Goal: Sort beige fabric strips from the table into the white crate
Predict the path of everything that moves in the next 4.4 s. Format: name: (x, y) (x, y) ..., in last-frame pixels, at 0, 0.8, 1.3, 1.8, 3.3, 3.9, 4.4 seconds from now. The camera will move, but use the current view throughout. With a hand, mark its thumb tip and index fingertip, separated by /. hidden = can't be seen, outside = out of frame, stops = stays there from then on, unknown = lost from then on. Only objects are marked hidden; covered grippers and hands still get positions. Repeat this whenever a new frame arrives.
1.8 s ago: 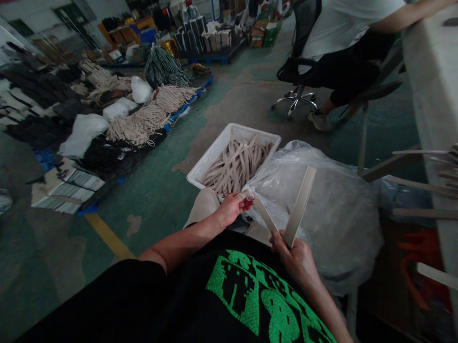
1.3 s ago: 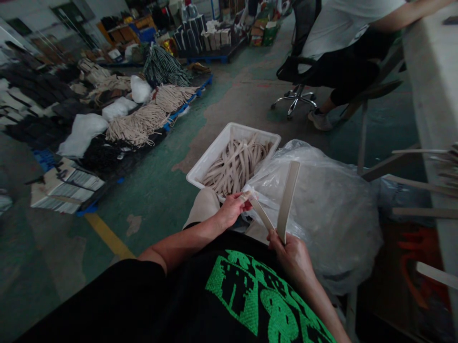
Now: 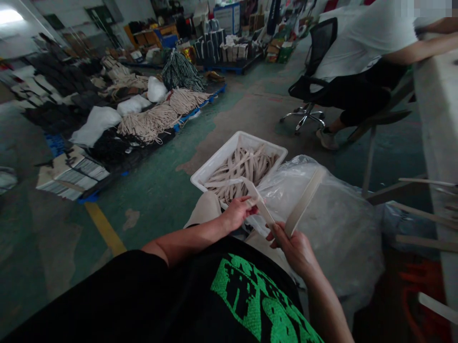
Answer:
beige fabric strip: (276, 227) (275, 229) (283, 229) (300, 226) hidden (332, 255) (348, 239)
large clear plastic bag: (323, 227) (323, 227) (323, 227) (323, 227) (322, 236) (333, 248) (362, 250)
left hand: (262, 205)/(264, 208) (264, 205)/(266, 208) (269, 215)/(268, 221) (270, 197)/(266, 198) (276, 207)/(270, 205) (293, 206)/(287, 200) (335, 176)/(323, 165)
right hand: (270, 223)/(267, 237) (272, 225)/(268, 237) (272, 222)/(266, 235) (282, 222)/(271, 229) (294, 225)/(285, 229) (303, 258)/(290, 252) (311, 242)/(299, 231)

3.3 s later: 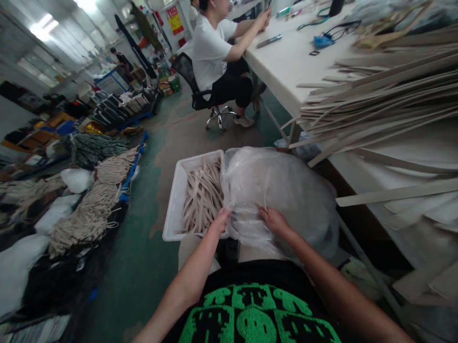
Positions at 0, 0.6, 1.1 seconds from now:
beige fabric strip: hidden (292, 210) (284, 194)
left hand: (236, 206)/(233, 207) (239, 200)/(234, 197) (232, 166)/(223, 161)
right hand: (259, 208)/(258, 216) (278, 232)/(270, 234) (267, 219)/(258, 215)

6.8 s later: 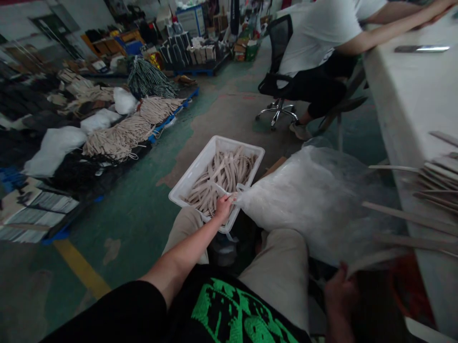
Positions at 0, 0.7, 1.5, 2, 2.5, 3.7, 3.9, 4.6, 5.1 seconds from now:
beige fabric strip: (369, 260) (253, 228) (262, 187) (267, 198) (225, 228) (215, 227) (213, 226) (212, 230) (214, 230)
left hand: (237, 194)/(237, 197) (233, 262)/(239, 264) (214, 292)/(218, 274) (199, 232)/(203, 234) (199, 195)/(203, 202) (201, 213)/(206, 213) (200, 211)/(203, 214) (204, 217)/(208, 219) (213, 221)/(218, 224)
right hand: (341, 263)/(337, 265) (239, 233)/(241, 242) (241, 208)/(246, 212) (248, 216)/(247, 207) (229, 235)/(228, 241) (217, 236)/(218, 220) (213, 230)/(216, 215) (215, 237)/(220, 250) (215, 239)/(220, 249)

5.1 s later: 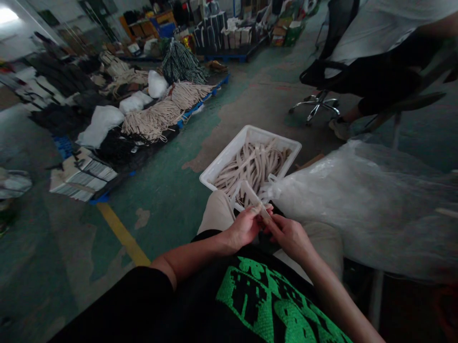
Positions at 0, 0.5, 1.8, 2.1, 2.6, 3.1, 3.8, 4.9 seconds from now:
beige fabric strip: (263, 212) (255, 198) (257, 210) (257, 212) (257, 204) (264, 211) (270, 218) (252, 215)
left hand: (263, 202)/(266, 206) (264, 203)/(267, 205) (253, 196)/(250, 198) (253, 197)/(251, 198) (261, 200)/(258, 201) (259, 197)/(256, 197) (259, 197)/(255, 198) (225, 160)/(230, 158)
right hand: (265, 219)/(266, 230) (266, 208)/(266, 217) (261, 218)/(264, 230) (261, 218)/(263, 230) (265, 211)/(267, 225) (267, 218)/(268, 228) (277, 225)/(274, 235) unknown

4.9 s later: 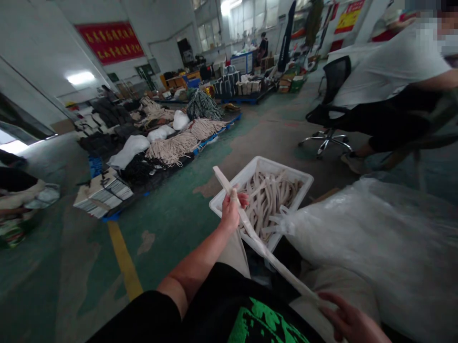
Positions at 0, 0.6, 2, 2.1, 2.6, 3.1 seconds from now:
beige fabric strip: (261, 249) (292, 263) hidden hidden hidden hidden
left hand: (236, 189)/(240, 187) (290, 265)/(293, 263) (274, 230)/(272, 226) (277, 236)/(278, 231) (287, 245)/(285, 249) (291, 279)/(288, 284)

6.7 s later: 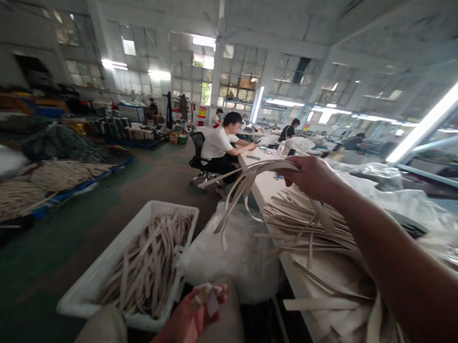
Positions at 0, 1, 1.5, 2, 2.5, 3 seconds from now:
bunch of beige fabric strips: (286, 168) (199, 312) outside (171, 309) (185, 319) (176, 319)
left hand: (211, 291)/(215, 290) (148, 278)/(152, 269) (139, 282)/(141, 290) (138, 296)/(142, 292) (154, 295)/(158, 298) (158, 286)/(164, 284)

